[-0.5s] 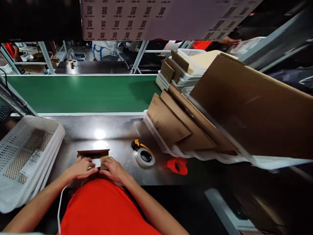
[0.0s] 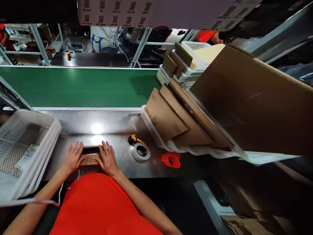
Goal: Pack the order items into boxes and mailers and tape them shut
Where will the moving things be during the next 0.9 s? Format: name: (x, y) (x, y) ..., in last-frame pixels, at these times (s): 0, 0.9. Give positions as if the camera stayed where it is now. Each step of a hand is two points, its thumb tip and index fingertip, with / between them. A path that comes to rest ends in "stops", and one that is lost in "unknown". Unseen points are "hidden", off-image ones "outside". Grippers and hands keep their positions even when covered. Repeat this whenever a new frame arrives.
right hand: (97, 159)/(100, 146) (142, 147)/(142, 144)

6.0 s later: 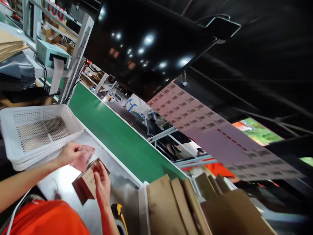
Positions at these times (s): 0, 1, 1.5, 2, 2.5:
small brown cardboard box: (90, 181) (97, 175) stops
pink printed slip: (83, 157) (87, 199) (87, 192) (89, 199) (88, 197)
left hand: (82, 149)/(78, 152) (90, 181)/(90, 183) (87, 184)/(87, 186) (89, 184)/(88, 184) (91, 187)/(88, 185)
right hand: (95, 171)/(94, 164) (91, 184)/(88, 182) (92, 184)/(88, 183) (92, 186)/(88, 181) (92, 190)/(89, 192)

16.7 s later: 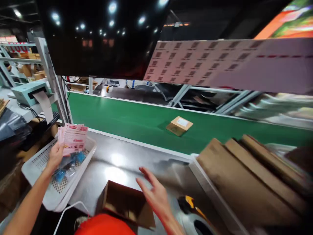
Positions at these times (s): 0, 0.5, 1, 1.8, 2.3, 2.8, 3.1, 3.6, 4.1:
bunch of pink printed cards: (73, 138) (117, 194) (121, 197) hidden hidden hidden hidden hidden hidden
blue items in clear plastic bags: (69, 168) (69, 168) (69, 168) (70, 159) (71, 158) (69, 150) (79, 143) (124, 190) (135, 201)
right hand: (137, 177)/(139, 167) (127, 189)/(126, 186) (136, 196)/(133, 198) (85, 168)/(79, 154) unknown

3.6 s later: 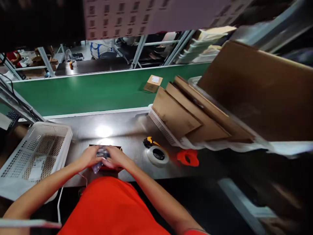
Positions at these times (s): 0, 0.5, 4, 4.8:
blue items in clear plastic bags: (101, 157) (110, 161) hidden hidden
left hand: (102, 159)/(102, 152) (104, 153)/(103, 154) (109, 173)/(103, 169) (92, 167)/(96, 159)

